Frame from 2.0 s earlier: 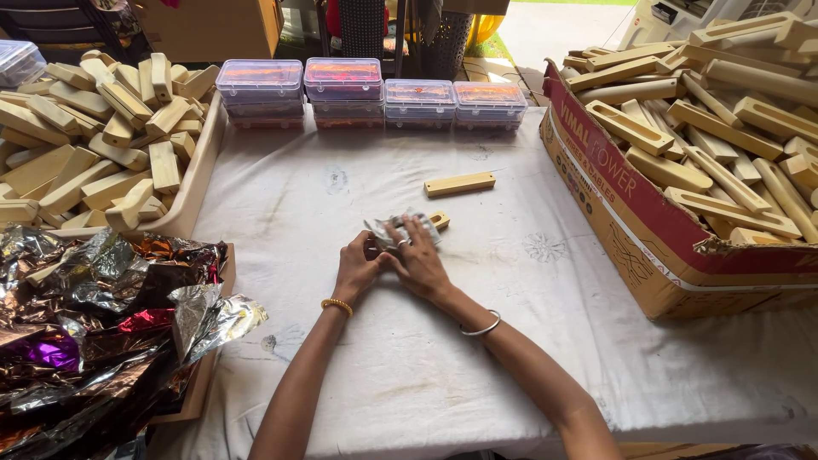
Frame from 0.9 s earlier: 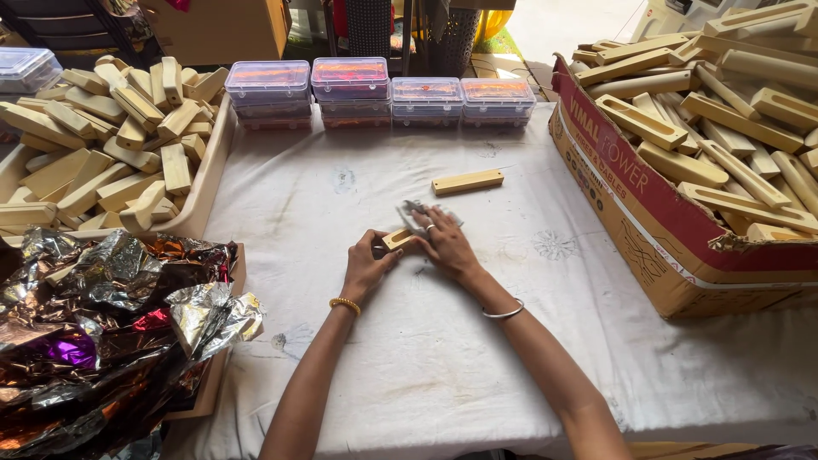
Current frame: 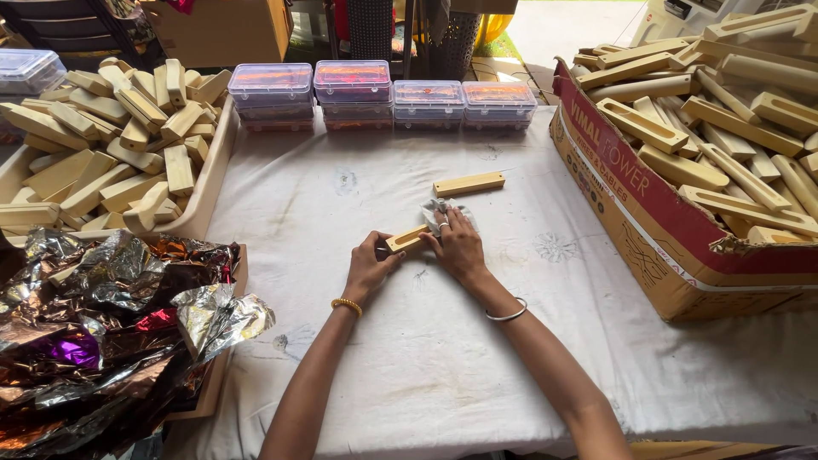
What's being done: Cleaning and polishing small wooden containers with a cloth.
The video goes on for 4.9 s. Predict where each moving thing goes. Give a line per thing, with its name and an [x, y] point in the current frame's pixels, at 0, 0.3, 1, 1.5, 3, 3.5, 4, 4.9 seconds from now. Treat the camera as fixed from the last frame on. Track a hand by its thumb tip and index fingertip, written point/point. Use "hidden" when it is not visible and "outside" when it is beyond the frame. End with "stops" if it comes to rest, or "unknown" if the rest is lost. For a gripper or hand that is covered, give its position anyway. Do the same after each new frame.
grey-white cloth: [444, 216] [399, 236] [404, 232] [431, 215] [438, 214] [403, 235] [399, 235] [395, 232]
left hand: [402, 255]/[392, 241] [402, 256]/[385, 241] [406, 252]/[389, 240] [400, 250]/[386, 247] [396, 245]/[391, 226] [381, 229]/[397, 245] [388, 237]/[397, 239] [392, 239]/[396, 241]
right hand: [422, 234]/[436, 211] [391, 255]/[388, 231] [413, 238]/[410, 223] [439, 234]/[437, 211] [441, 227]/[435, 208] [404, 244]/[396, 226] [398, 254]/[391, 227] [399, 258]/[383, 230]

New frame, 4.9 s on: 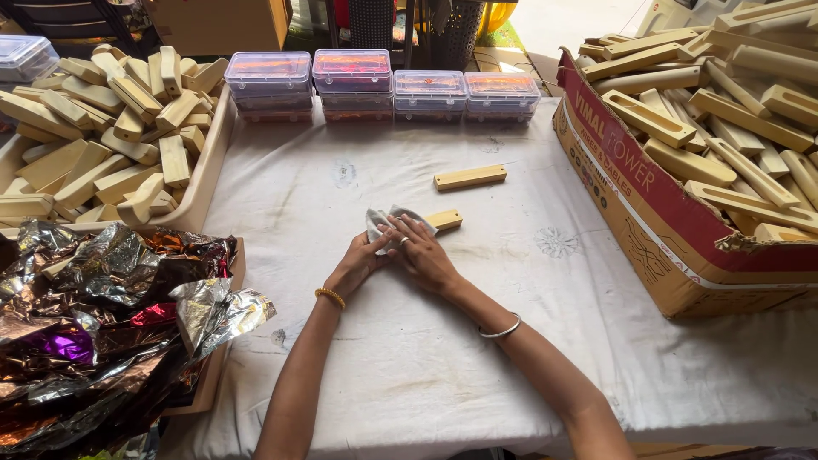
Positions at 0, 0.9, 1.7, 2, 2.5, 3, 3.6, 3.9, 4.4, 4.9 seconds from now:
grey-white cloth: [394, 226] [428, 214] [435, 214] [415, 219] [437, 208] [421, 225] [419, 222] [444, 211] [445, 201] [432, 204]
left hand: [391, 233]/[396, 234] [393, 245]/[394, 221] [393, 244]/[392, 217] [398, 240]/[395, 227] [401, 237]/[399, 240] [404, 238]/[401, 246] [420, 252]/[402, 248] [410, 237]/[400, 242] [409, 238]/[396, 235] [398, 228]/[394, 243]
right hand: [398, 252]/[382, 223] [421, 225]/[415, 204] [434, 224]/[432, 202] [411, 233]/[400, 210] [436, 216]/[431, 198] [419, 227]/[418, 219] [413, 228]/[419, 222] [442, 210]/[452, 210] [459, 201]/[452, 189] [447, 203]/[436, 195]

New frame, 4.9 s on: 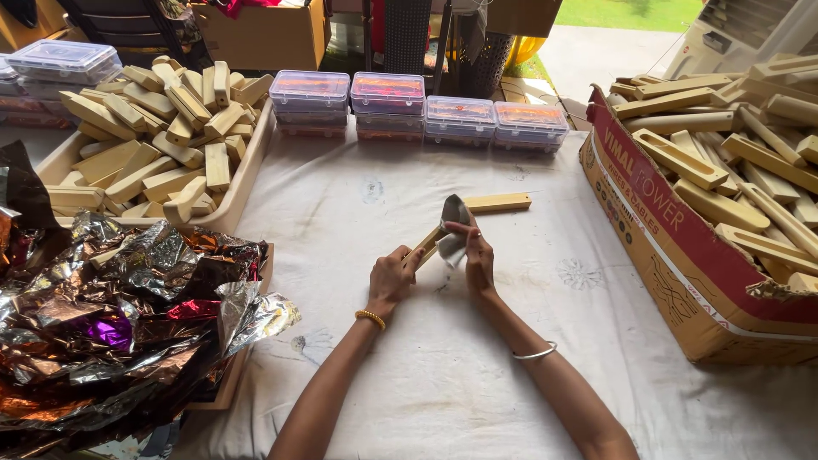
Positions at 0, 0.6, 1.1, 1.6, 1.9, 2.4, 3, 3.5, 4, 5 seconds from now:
slotted wooden container: [433, 239] [447, 256] [434, 242] [452, 244] [470, 255] [467, 246] [467, 252] [459, 240] [469, 248] [452, 231]
grey-white cloth: [454, 229] [468, 247] [426, 255] [444, 249] [487, 235] [467, 244] [473, 248] [454, 254] [499, 229] [448, 242]
left hand: [420, 250]/[414, 264] [440, 269]/[419, 270] [421, 260]/[422, 280] [433, 263]/[429, 288] [442, 270]/[437, 292] [440, 278]/[437, 284] [450, 281]/[435, 292] [448, 284]/[426, 290] [434, 255]/[441, 289] [446, 272]/[443, 276]
right hand: [469, 229]/[459, 220] [487, 224]/[467, 238] [429, 242]/[412, 250] [461, 234]/[445, 235] [483, 226]/[472, 228] [461, 228]/[457, 223] [474, 217]/[469, 230] [445, 229]/[445, 243] [524, 213]/[496, 216] [454, 225]/[437, 230]

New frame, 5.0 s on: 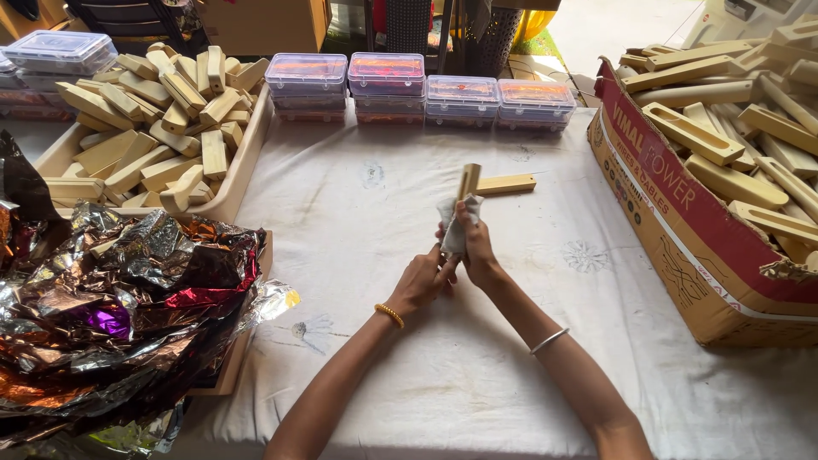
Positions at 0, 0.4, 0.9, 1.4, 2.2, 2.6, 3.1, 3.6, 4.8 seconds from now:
slotted wooden container: [460, 212] [485, 239] [487, 231] [484, 231] [473, 222] [487, 236] [481, 225] [495, 232] [396, 232]
grey-white cloth: [456, 224] [495, 221] [494, 223] [494, 223] [464, 240] [499, 230] [468, 242] [509, 218] [439, 234]
left hand: [455, 255]/[451, 259] [474, 280]/[453, 274] [455, 251]/[469, 278] [440, 248]/[460, 277] [437, 248]/[455, 273] [458, 276]/[441, 261] [460, 271]/[436, 261] [456, 251]/[470, 279] [375, 211]/[365, 213]
right hand: [463, 206]/[445, 212] [493, 200]/[491, 208] [500, 195]/[490, 202] [493, 197]/[487, 210] [450, 217]/[452, 231] [488, 199]/[492, 211] [461, 210]/[464, 223] [526, 191]/[511, 203] [421, 239]/[425, 232]

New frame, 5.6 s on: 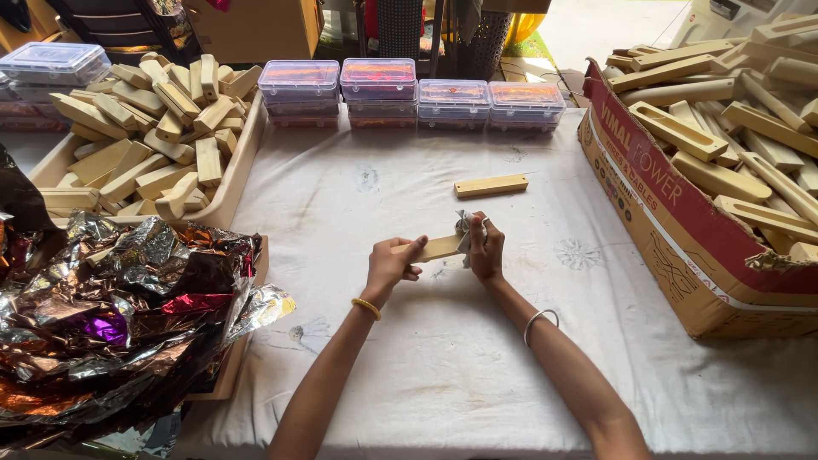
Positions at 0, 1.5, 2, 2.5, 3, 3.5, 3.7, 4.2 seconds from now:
slotted wooden container: [438, 248] [423, 247] [429, 244] [425, 241] [421, 240] [423, 240] [425, 240] [430, 241]
grey-white cloth: [468, 234] [457, 237] [467, 231] [468, 213] [445, 234] [416, 246] [454, 231] [417, 251]
left hand: [426, 243]/[417, 248] [408, 232]/[409, 248] [419, 237]/[416, 235] [415, 258]/[406, 221] [414, 261]/[409, 235] [404, 257]/[411, 232] [416, 262]/[412, 235] [409, 258]/[413, 235]
right hand: [479, 214]/[463, 224] [461, 222]/[452, 227] [472, 211]/[461, 218] [460, 229]/[473, 200] [444, 241]/[443, 227] [420, 260]/[411, 244] [442, 240]/[449, 227] [416, 260]/[411, 243]

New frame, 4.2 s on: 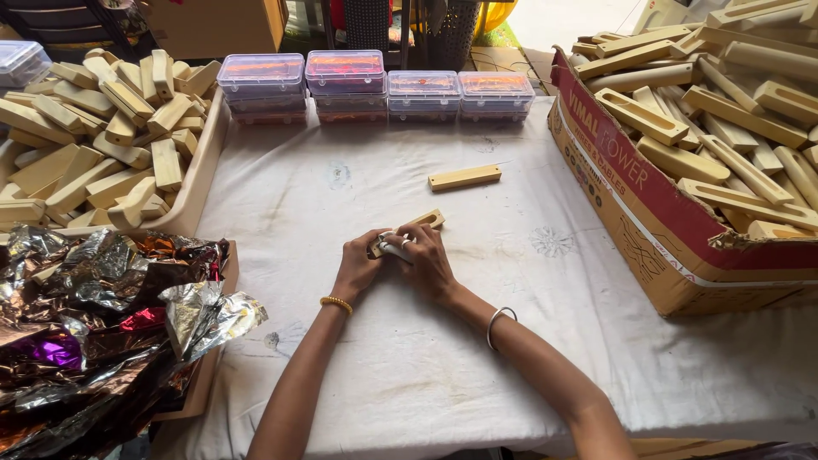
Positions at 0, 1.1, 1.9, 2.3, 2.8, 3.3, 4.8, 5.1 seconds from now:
grey-white cloth: [395, 245] [373, 245] [409, 231] [397, 232] [426, 216] [389, 241] [417, 232] [409, 236]
left hand: [387, 252]/[391, 230] [391, 255]/[382, 218] [395, 254]/[372, 212] [386, 256]/[362, 207] [399, 259]/[388, 236] stops
right hand: [395, 254]/[389, 238] [392, 247]/[383, 234] [392, 255]/[391, 223] [396, 250]/[382, 231] [443, 218]/[431, 209] [406, 244]/[397, 220] [426, 233]/[422, 232] [414, 243]/[401, 232]

